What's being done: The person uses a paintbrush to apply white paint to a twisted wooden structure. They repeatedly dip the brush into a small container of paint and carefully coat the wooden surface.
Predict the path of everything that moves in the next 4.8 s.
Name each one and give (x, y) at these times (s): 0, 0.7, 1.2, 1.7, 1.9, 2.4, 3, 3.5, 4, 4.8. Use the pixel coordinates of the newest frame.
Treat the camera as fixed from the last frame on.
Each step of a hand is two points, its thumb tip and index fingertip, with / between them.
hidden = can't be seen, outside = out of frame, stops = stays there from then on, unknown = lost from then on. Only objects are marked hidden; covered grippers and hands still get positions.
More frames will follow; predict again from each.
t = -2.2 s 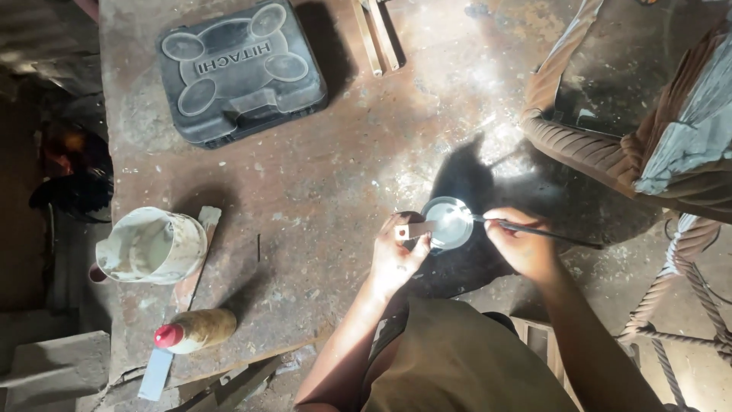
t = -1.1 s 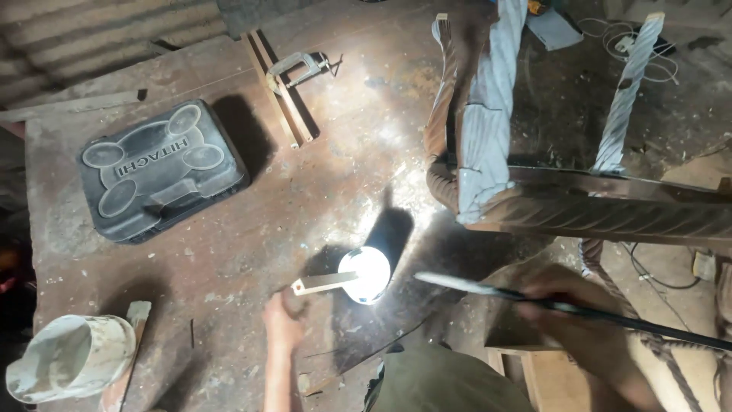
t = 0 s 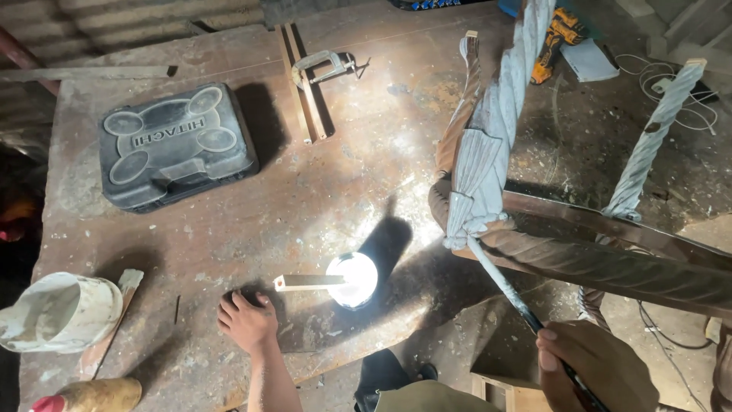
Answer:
long black-handled paintbrush: (535, 325) (551, 312) (570, 292) (578, 276) (579, 286) (612, 209) (570, 140) (576, 134) (591, 136) (636, 176)
right hand: (549, 344)/(544, 334) (564, 341)/(557, 323) (582, 315)/(563, 295) (570, 277)/(560, 263) (565, 276)/(554, 265) (614, 198)/(603, 203) (518, 148)/(553, 197) (519, 146)/(561, 198) (539, 151)/(580, 212) (576, 163)/(591, 216)

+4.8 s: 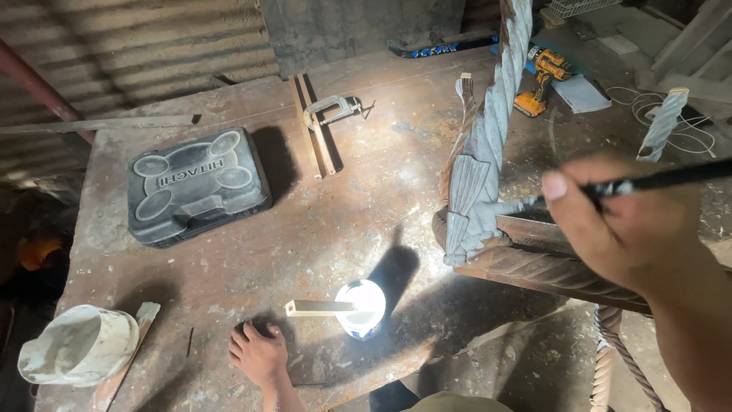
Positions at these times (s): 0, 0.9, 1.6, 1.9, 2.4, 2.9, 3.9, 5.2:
long black-handled paintbrush: (606, 190) (598, 230) (613, 254) (622, 234) (626, 245) (634, 193) (562, 287) (584, 284)
right hand: (553, 181)/(574, 228) (556, 212)/(563, 237) (580, 227)/(571, 238) (595, 214)/(581, 221) (582, 225)/(569, 229) (619, 176)/(593, 184) (558, 276)/(555, 281) (588, 277)/(578, 275)

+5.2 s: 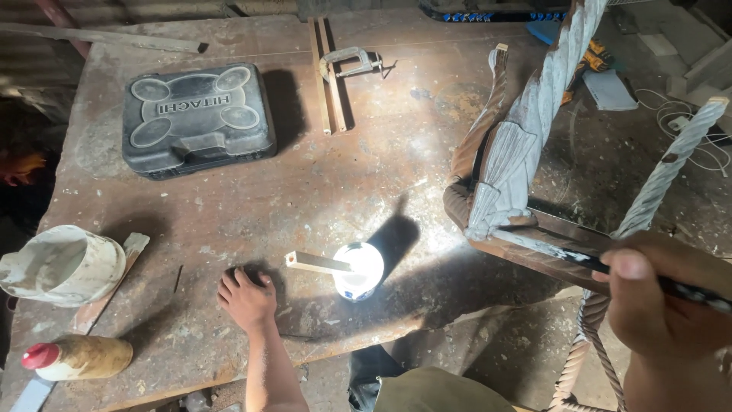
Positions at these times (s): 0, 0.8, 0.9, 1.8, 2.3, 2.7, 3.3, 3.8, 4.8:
long black-handled paintbrush: (612, 269) (601, 304) (606, 308) (596, 317) (531, 324) (544, 330) (523, 363) (429, 312) (435, 308)
right hand: (622, 262)/(605, 260) (594, 285)/(586, 293) (612, 295)/(600, 296) (605, 312)/(592, 303) (538, 342)/(536, 329) (548, 358)/(546, 338) (510, 366)/(519, 343) (394, 290)/(396, 287) (401, 300)/(394, 301)

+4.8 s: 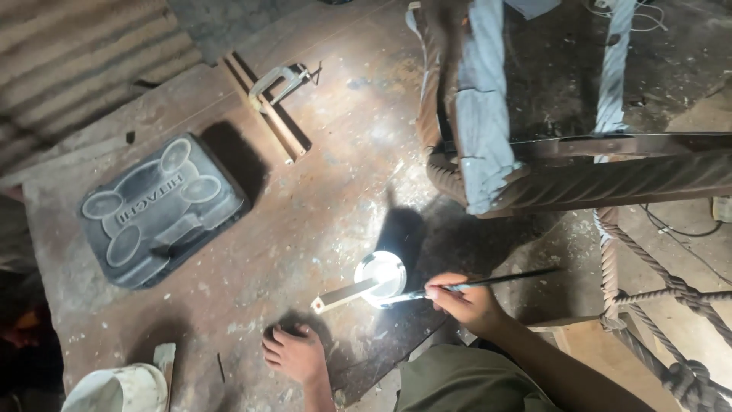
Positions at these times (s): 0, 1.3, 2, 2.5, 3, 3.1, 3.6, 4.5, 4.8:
long black-handled paintbrush: (469, 284) (626, 275) (663, 210) (666, 160) (651, 200) (660, 207) (633, 272) (570, 296) (582, 284)
right hand: (435, 291)/(428, 295) (593, 252)/(588, 238) (625, 201)/(611, 194) (635, 143)/(619, 148) (621, 190)/(607, 183) (628, 200)/(612, 192) (590, 247)/(572, 242) (560, 279)/(550, 272) (577, 282)/(570, 269)

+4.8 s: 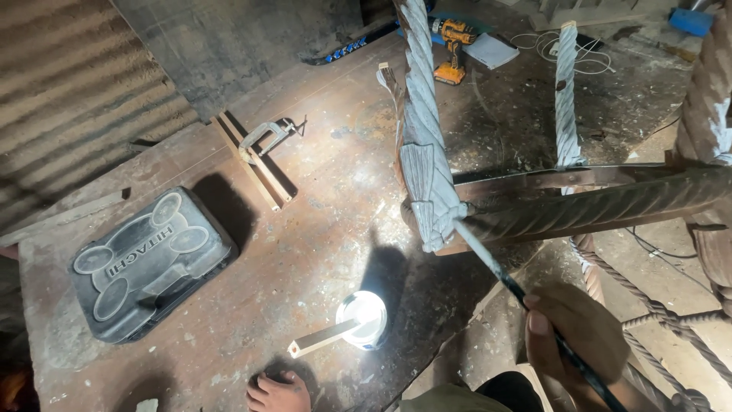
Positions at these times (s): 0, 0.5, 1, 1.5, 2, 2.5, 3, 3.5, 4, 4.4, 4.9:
long black-handled paintbrush: (538, 316) (530, 314) (532, 310) (555, 295) (531, 276) (537, 265) (549, 261) (566, 298) (537, 318) (532, 312) (528, 313)
right hand: (533, 314)/(527, 302) (533, 327)/(529, 311) (530, 313)/(525, 298) (540, 282)/(536, 275) (516, 264)/(513, 265) (508, 251)/(506, 248) (511, 245)/(510, 244) (544, 270)/(536, 276) (533, 308)/(524, 296) (537, 320)/(531, 309) (534, 320)/(528, 311)

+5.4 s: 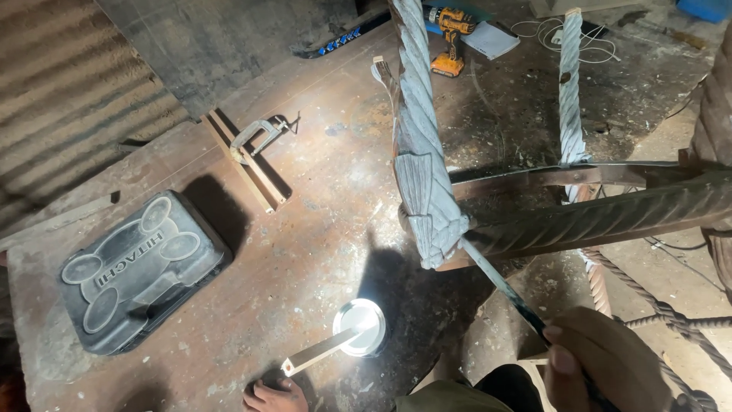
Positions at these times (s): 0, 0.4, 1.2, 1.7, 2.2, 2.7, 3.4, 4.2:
long black-handled paintbrush: (547, 334) (536, 315) (534, 331) (545, 343) (413, 323) (424, 316) (491, 360) (582, 335)
right hand: (560, 343)/(547, 330) (547, 319)/(536, 312) (544, 336)/(533, 323) (557, 350)/(543, 343) (376, 322)/(377, 319) (384, 325)/(384, 322) (433, 350)/(427, 342) (564, 318)/(550, 324)

